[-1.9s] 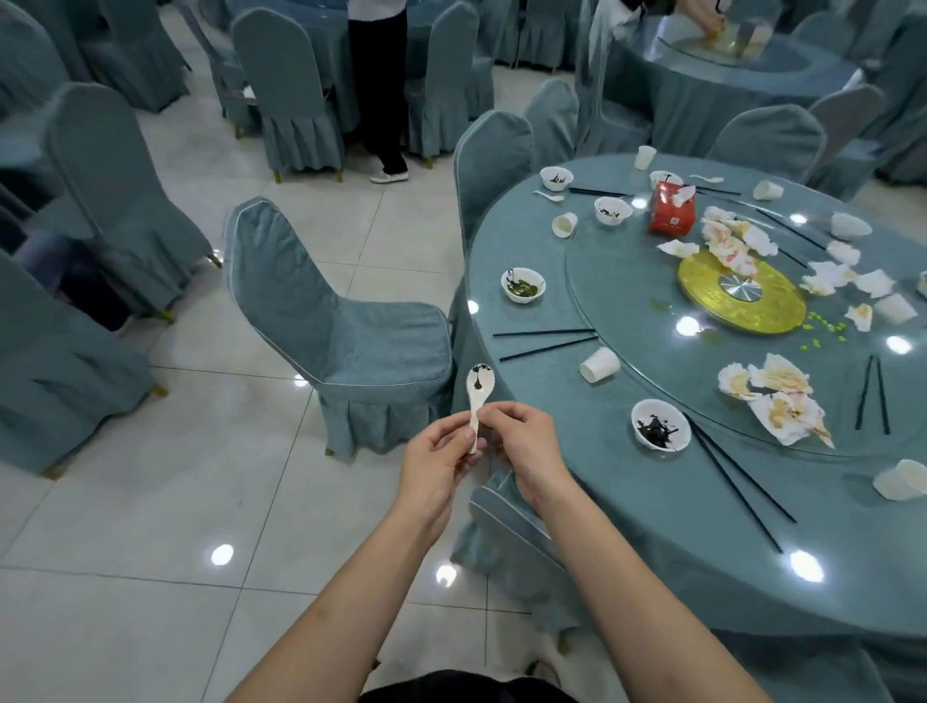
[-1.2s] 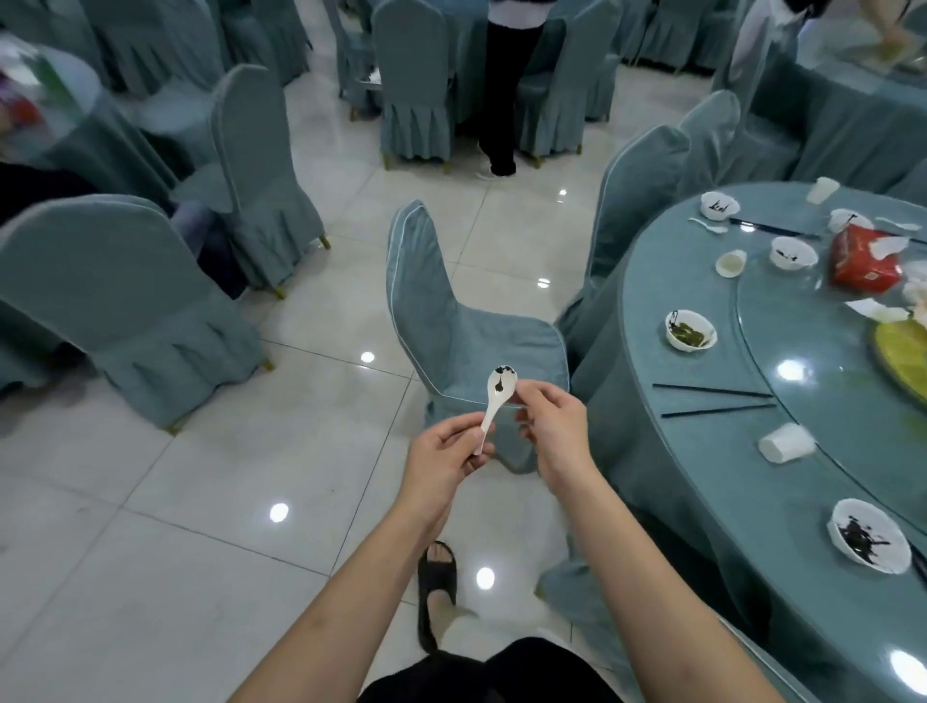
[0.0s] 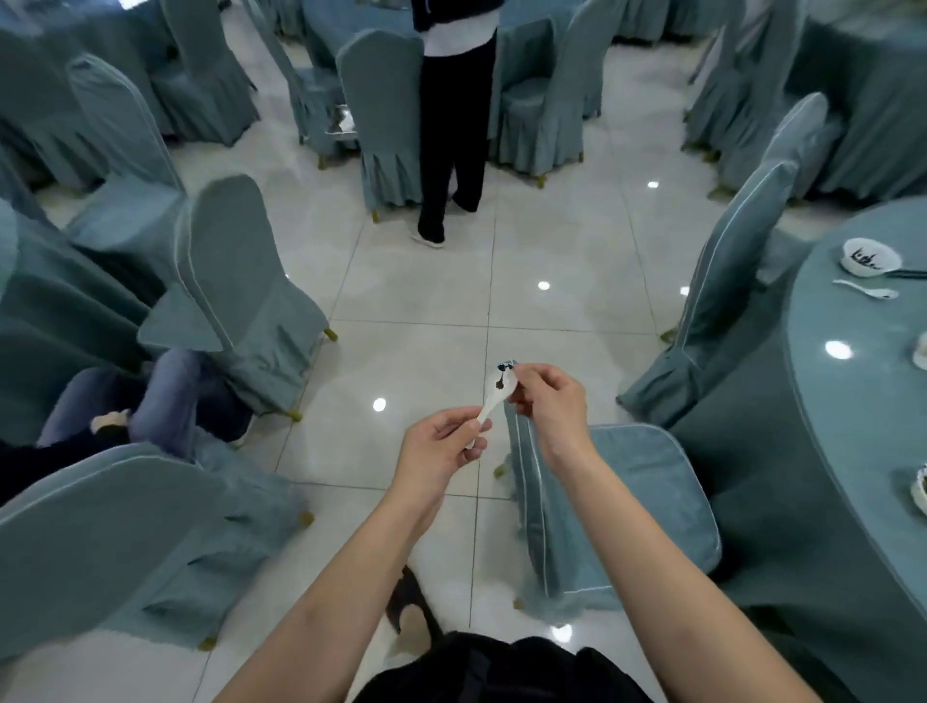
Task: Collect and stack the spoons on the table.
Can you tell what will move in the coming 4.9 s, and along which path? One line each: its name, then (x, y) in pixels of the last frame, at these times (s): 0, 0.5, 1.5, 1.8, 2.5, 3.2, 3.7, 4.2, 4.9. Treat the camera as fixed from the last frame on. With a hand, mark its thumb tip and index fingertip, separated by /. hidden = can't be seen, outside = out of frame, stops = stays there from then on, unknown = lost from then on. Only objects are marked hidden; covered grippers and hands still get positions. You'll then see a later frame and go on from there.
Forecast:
white ceramic spoon stack: (497, 391) (453, 275) (555, 126) (624, 93) (750, 90) (882, 143) (885, 162) (884, 155) (903, 130)
white ceramic spoon: (866, 290) (866, 290) (866, 290) (866, 290) (866, 290) (866, 290) (866, 290) (868, 289) (909, 151)
left hand: (475, 427)/(480, 417) (423, 295)/(432, 290) (531, 133)/(538, 131) (597, 98)/(605, 97) (720, 90)/(730, 91) (850, 142)/(858, 146) (856, 159)/(864, 163) (855, 153)/(863, 156) (870, 134)/(882, 134)
right hand: (518, 371)/(513, 381) (475, 267)/(470, 272) (572, 125)/(569, 127) (640, 95)/(637, 97) (769, 93)/(765, 95) (869, 222)/(865, 220) (868, 283)/(861, 274) (859, 287)/(849, 283) (900, 144)/(894, 148)

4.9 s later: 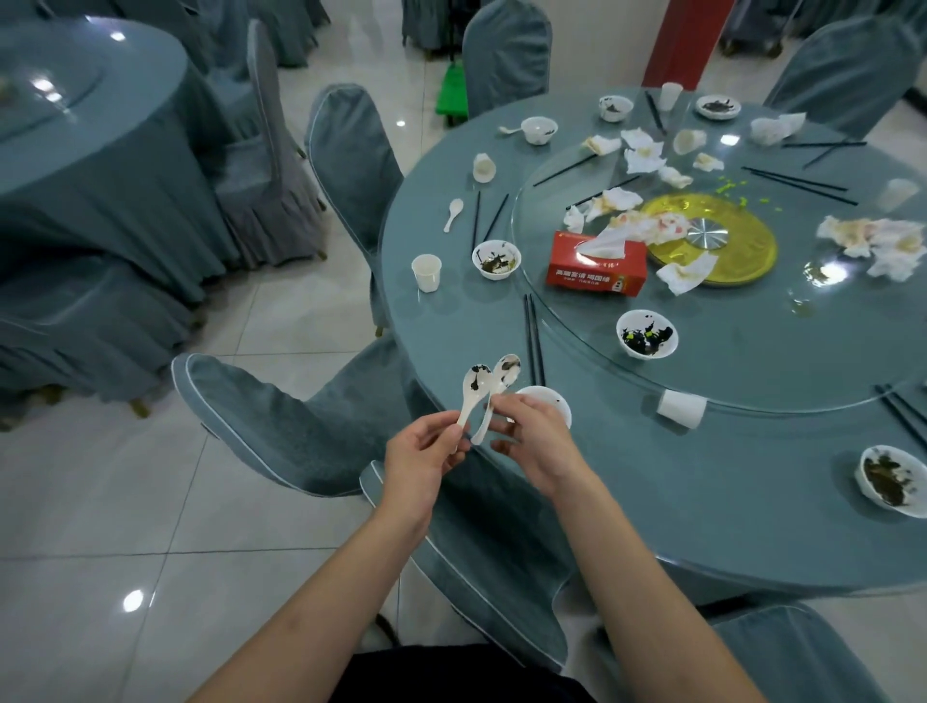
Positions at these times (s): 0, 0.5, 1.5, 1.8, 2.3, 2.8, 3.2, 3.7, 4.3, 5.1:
white ceramic spoon stack: (472, 393) (416, 395) (111, 371) (75, 334) (59, 227) (128, 157) (165, 107) (278, 109) (388, 117) (387, 109)
white ceramic spoon: (497, 388) (429, 393) hidden hidden hidden hidden hidden hidden hidden hidden
white ceramic spoon: (453, 213) (453, 213) (453, 213) (453, 213) (453, 213) (453, 213) (453, 213) (453, 213) (453, 213) (449, 195)
left hand: (459, 432)/(465, 417) (403, 434)/(412, 416) (84, 416)/(93, 397) (46, 373)/(60, 357) (37, 254)/(44, 244) (105, 172)/(115, 166) (141, 119)/(144, 109) (254, 117)/(262, 112) (368, 125)/(376, 124) (368, 118)/(376, 115)
right hand: (491, 400)/(488, 405) (421, 411)/(430, 403) (119, 387)/(148, 371) (92, 331)/(107, 324) (82, 222)/(84, 221) (144, 152)/(149, 152) (186, 112)/(186, 110) (291, 113)/(292, 111) (428, 162)/(427, 167) (441, 197)/(438, 200)

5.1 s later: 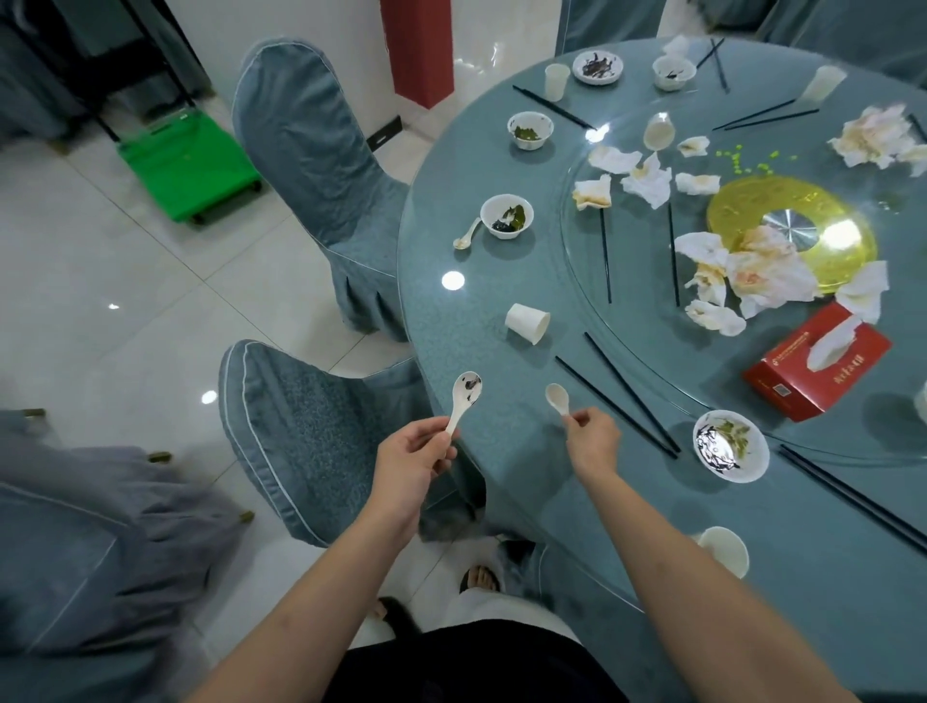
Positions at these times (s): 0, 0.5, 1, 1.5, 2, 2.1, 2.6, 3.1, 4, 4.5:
white ceramic spoon stack: (462, 399) (373, 385) (190, 395) (125, 381) (149, 256) (167, 236) (244, 183) (258, 128) (368, 109) (410, 119)
white ceramic spoon: (559, 401) (415, 371) (239, 381) (164, 375) hidden hidden hidden hidden hidden hidden
left hand: (446, 438)/(454, 424) (357, 426)/(366, 409) (166, 445)/(174, 420) (100, 430)/(112, 408) (128, 288)/(137, 274) (145, 266)/(155, 253) (218, 214)/(230, 201) (224, 145)/(234, 136) (341, 120)/(351, 120) (382, 128)/(391, 128)
right hand: (569, 419)/(568, 426) (401, 388)/(402, 400) (202, 406)/(207, 413) (134, 397)/(143, 404) (147, 274)/(152, 280) (166, 254)/(166, 257) (243, 201)/(240, 205) (253, 143)/(258, 152) (421, 211)/(423, 213) (458, 245)/(457, 248)

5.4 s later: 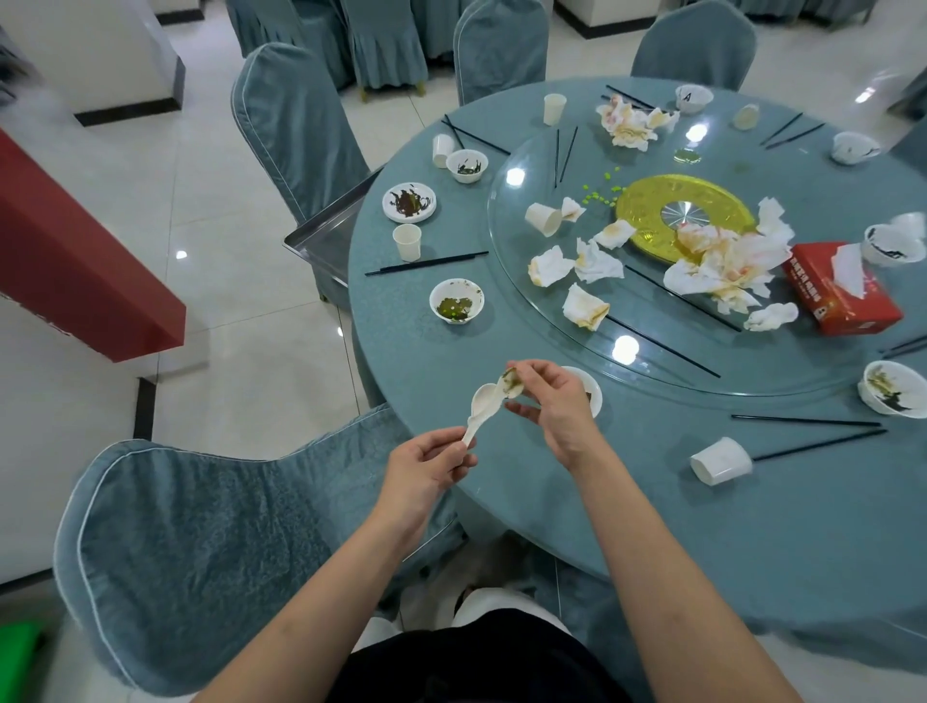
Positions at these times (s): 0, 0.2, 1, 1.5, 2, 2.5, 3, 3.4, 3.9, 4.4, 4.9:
white ceramic spoon stack: (481, 410) (478, 413) (294, 468) (21, 562) outside outside outside (48, 207) (112, 174) (215, 155) (319, 151)
left hand: (462, 450)/(466, 437) (462, 452)/(467, 438) (252, 495)/(282, 482) outside outside outside outside (11, 214)/(26, 214) (84, 179)/(94, 178) (189, 156)/(197, 157) (295, 146)/(302, 147)
right hand: (518, 369)/(510, 371) (504, 376)/(502, 379) (319, 425)/(318, 423) (59, 512)/(69, 510) outside outside (2, 275)/(8, 280) (72, 197)/(75, 199) (137, 171)/(137, 168) (238, 155)/(238, 152) (339, 154)/(342, 154)

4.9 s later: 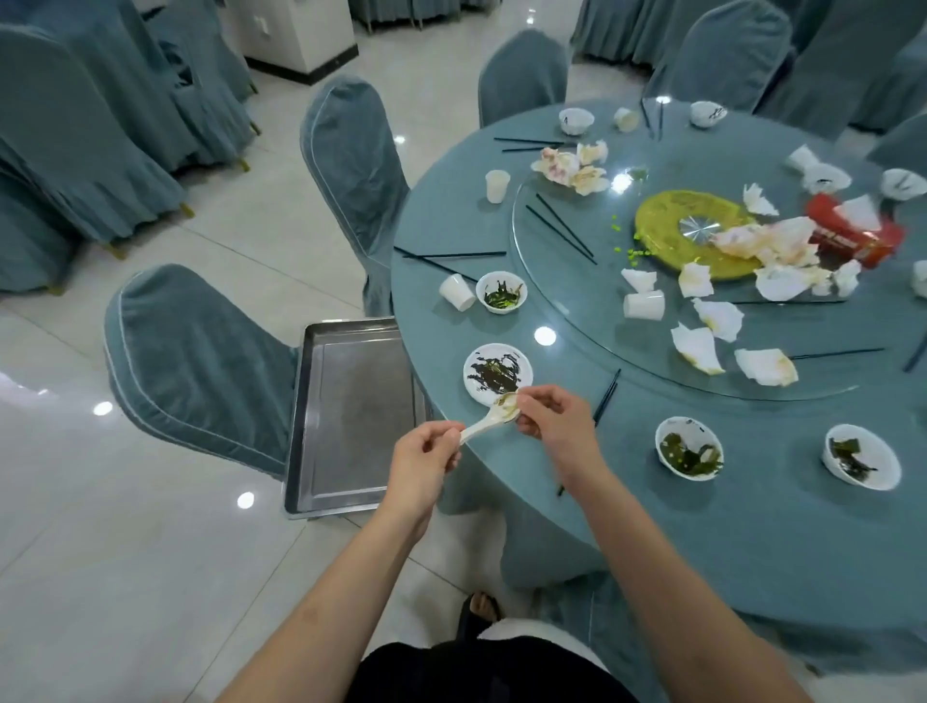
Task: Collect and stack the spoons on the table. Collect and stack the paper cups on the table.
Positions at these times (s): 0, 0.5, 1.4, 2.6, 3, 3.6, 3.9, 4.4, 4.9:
white ceramic spoon stack: (492, 416) (495, 355) (483, 320) (476, 331) stops
white paper cup: (456, 291) (456, 291) (456, 291) (456, 291) (457, 292) (448, 295) (483, 318) (506, 367) (508, 382)
left hand: (452, 433)/(463, 428) (460, 364)/(465, 362) (458, 329)/(462, 334) (459, 294)/(450, 314) (466, 285)/(459, 306) (455, 296)/(442, 297) (483, 320)/(474, 316) (499, 367)/(498, 362) (502, 380)/(499, 370)
right hand: (520, 401)/(519, 398) (522, 351)/(521, 348) (501, 315)/(500, 312) (503, 307)/(501, 304) (497, 309)/(494, 305) (499, 306)/(497, 304) (521, 327)/(519, 319) (565, 387)/(574, 380) (556, 431)/(569, 402)

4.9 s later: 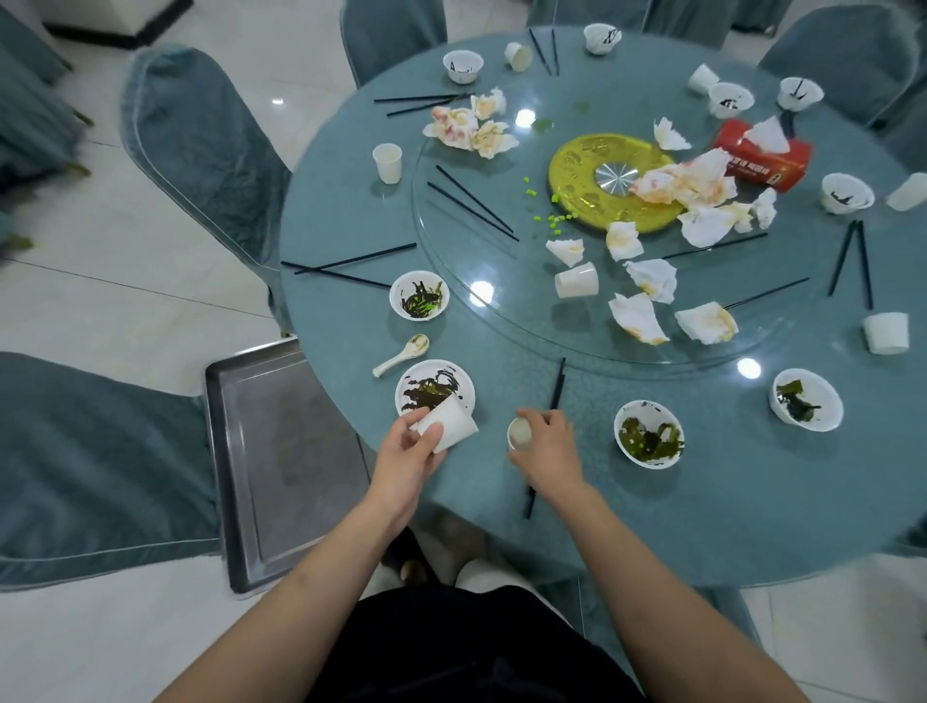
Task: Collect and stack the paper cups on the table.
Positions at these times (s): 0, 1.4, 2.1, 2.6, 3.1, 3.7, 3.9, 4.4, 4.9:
white paper cup: (446, 425) (412, 356) (451, 303) (505, 281) (517, 279) (500, 282) (490, 290) (374, 320) (21, 502)
white paper cup: (520, 432) (431, 352) hidden hidden hidden hidden hidden hidden hidden
white paper cup: (577, 281) (577, 281) (577, 281) (577, 281) (575, 280) (546, 275) (528, 282) (405, 309) hidden
left hand: (438, 425)/(433, 411) (406, 355)/(406, 338) (440, 307)/(434, 295) (496, 283)/(486, 278) (508, 279)/(496, 274) (493, 282)/(482, 277) (483, 293)/(474, 284) (366, 329)/(352, 315) outside
right hand: (512, 453)/(518, 415) (427, 370)/(445, 332) (507, 307)/(510, 302) (589, 288)/(589, 290) (594, 284)/(593, 284) (567, 277)/(566, 282) (543, 287)/(545, 288) (404, 313)/(410, 299) (65, 488)/(95, 438)

